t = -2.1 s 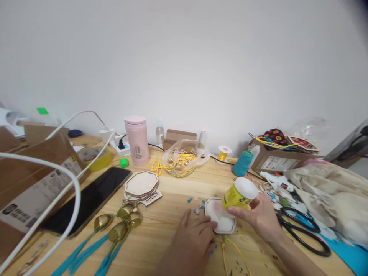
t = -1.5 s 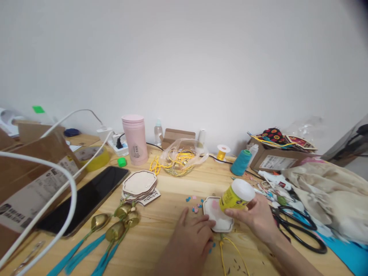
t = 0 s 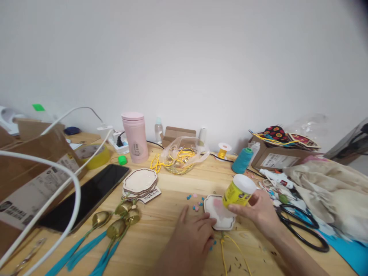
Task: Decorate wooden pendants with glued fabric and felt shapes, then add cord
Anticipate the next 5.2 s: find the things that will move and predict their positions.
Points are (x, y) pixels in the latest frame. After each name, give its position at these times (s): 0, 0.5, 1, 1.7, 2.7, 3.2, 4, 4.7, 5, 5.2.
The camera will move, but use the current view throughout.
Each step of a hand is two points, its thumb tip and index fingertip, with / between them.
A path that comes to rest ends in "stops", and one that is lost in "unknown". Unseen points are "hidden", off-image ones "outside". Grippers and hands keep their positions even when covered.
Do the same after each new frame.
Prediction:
white glue bottle with yellow label: (238, 192) (238, 191) (239, 191) (259, 182) (264, 182) (265, 182) (263, 182) (232, 170) (218, 168) (220, 167)
left hand: (211, 239)/(219, 242) (212, 240)/(220, 243) (211, 239)/(219, 244) (221, 210)/(220, 215) (216, 208)/(217, 213) (212, 228)/(222, 216) (214, 240)/(222, 211) (219, 243)/(222, 209) (199, 166)/(198, 163) (194, 165)/(194, 165)
right hand: (228, 206)/(228, 200) (229, 204)/(228, 197) (230, 201)/(230, 193) (251, 186)/(250, 181) (256, 187)/(253, 181) (257, 186)/(254, 180) (256, 186)/(252, 180) (238, 168)/(232, 163) (217, 166)/(218, 169) (220, 164)/(219, 166)

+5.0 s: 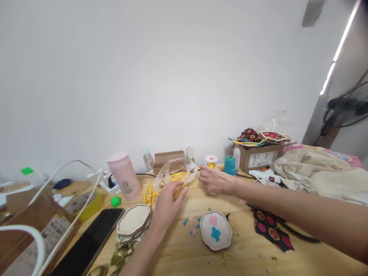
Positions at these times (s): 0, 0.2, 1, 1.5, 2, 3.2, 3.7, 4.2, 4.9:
left hand: (187, 190)/(187, 186) (182, 189)/(183, 189) (193, 229)/(196, 227) (194, 225)/(197, 230) (185, 215)/(183, 220) (181, 217)/(183, 219) (182, 221)/(182, 219) (183, 218)/(181, 218) (180, 218)/(181, 220)
right hand: (206, 182)/(208, 185) (208, 180)/(209, 182) (216, 199)/(209, 196) (217, 197)/(212, 196) (217, 199)/(211, 200) stops

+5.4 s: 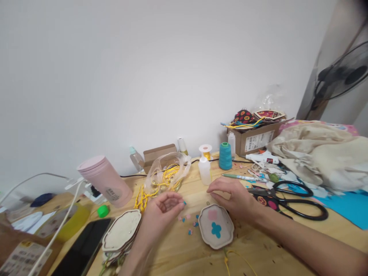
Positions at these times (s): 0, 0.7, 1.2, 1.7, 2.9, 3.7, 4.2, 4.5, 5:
white glue bottle with yellow label: (205, 171) (205, 171) (205, 171) (205, 171) (241, 165) (224, 185) (222, 187) (226, 187) (223, 190)
tiny blue felt piece: (185, 203) (205, 193) (207, 191) (202, 192) (194, 195) hidden hidden hidden hidden
left hand: (186, 204)/(183, 199) (207, 194)/(203, 187) (208, 195)/(211, 194) (203, 193)/(206, 198) (193, 195)/(198, 198) (204, 226)/(214, 219) (206, 229)/(217, 219) (205, 229)/(217, 219) (206, 227)/(214, 224)
right hand: (212, 193)/(207, 195) (209, 194)/(206, 196) (211, 189)/(211, 195) (213, 176)/(212, 167) (242, 173)/(240, 152) (221, 188)/(222, 173) (219, 200)/(218, 175) (220, 201)/(220, 176) (219, 201)/(221, 178)

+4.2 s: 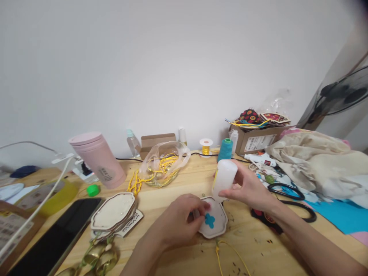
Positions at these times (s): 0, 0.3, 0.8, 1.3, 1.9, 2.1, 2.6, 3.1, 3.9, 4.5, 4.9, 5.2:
white glue bottle with yellow label: (224, 179) (227, 180) (224, 183) (228, 180) (228, 181) (227, 182) (236, 170) (245, 163) (249, 161) (248, 159) (235, 166) (232, 168)
left hand: (201, 218)/(213, 210) (200, 218)/(212, 210) (201, 217)/(209, 214) (201, 217)/(209, 213) (201, 217)/(211, 210) (202, 217)/(211, 212) (211, 207)/(214, 210) (210, 201)/(214, 206) (216, 217)/(221, 206) (208, 205)/(211, 194) (176, 189)/(177, 194) (180, 201)/(182, 202)
right hand: (219, 191)/(220, 168) (220, 192)/(223, 169) (219, 193)/(223, 171) (219, 190)/(224, 169) (219, 193)/(223, 171) (220, 193)/(223, 170) (230, 173)/(235, 156) (238, 168)/(245, 152) (242, 163)/(250, 149) (245, 159)/(250, 151) (238, 158)/(236, 156) (234, 161)/(232, 159)

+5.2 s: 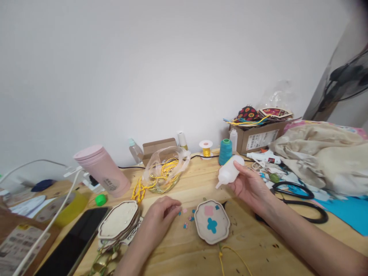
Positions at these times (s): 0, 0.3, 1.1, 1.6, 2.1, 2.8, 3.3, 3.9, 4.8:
white glue bottle with yellow label: (230, 171) (229, 172) (228, 173) (228, 173) (228, 172) (228, 173) (228, 173) (229, 173) (228, 182)
left hand: (181, 207)/(183, 207) (174, 206)/(177, 208) (176, 210)/(178, 213) (177, 211)/(180, 214) (172, 209)/(177, 212) (172, 211)/(172, 211) (167, 212)/(169, 217) (167, 215)/(167, 218) (196, 217)/(200, 222)
right hand: (232, 163)/(230, 161) (230, 165)/(228, 162) (228, 167)/(227, 163) (229, 166)/(228, 163) (229, 167)/(228, 164) (229, 166)/(227, 164) (230, 166)/(228, 164) (230, 166)/(228, 163) (222, 195)/(222, 170)

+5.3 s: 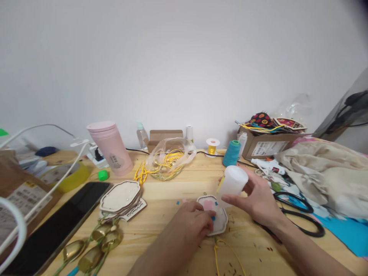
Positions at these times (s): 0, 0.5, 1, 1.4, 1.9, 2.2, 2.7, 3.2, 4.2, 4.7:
white glue bottle with yellow label: (232, 186) (231, 187) (232, 186) (231, 187) (230, 187) (230, 186) (231, 185) (241, 175) (254, 170) (258, 166)
left hand: (210, 226)/(216, 232) (209, 225)/(217, 228) (208, 225)/(215, 231) (208, 225)/(216, 230) (208, 226)/(216, 229) (209, 225)/(215, 231) (208, 225)/(215, 230) (208, 220)/(215, 227) (219, 203)/(225, 201) (215, 211)/(226, 211)
right hand: (223, 197)/(225, 172) (222, 198)/(224, 174) (222, 197)/(224, 175) (222, 196)/(225, 174) (222, 195)/(226, 173) (222, 196)/(225, 173) (222, 195)/(225, 173) (233, 180)/(239, 161) (246, 174)/(252, 155) (251, 169)/(256, 152)

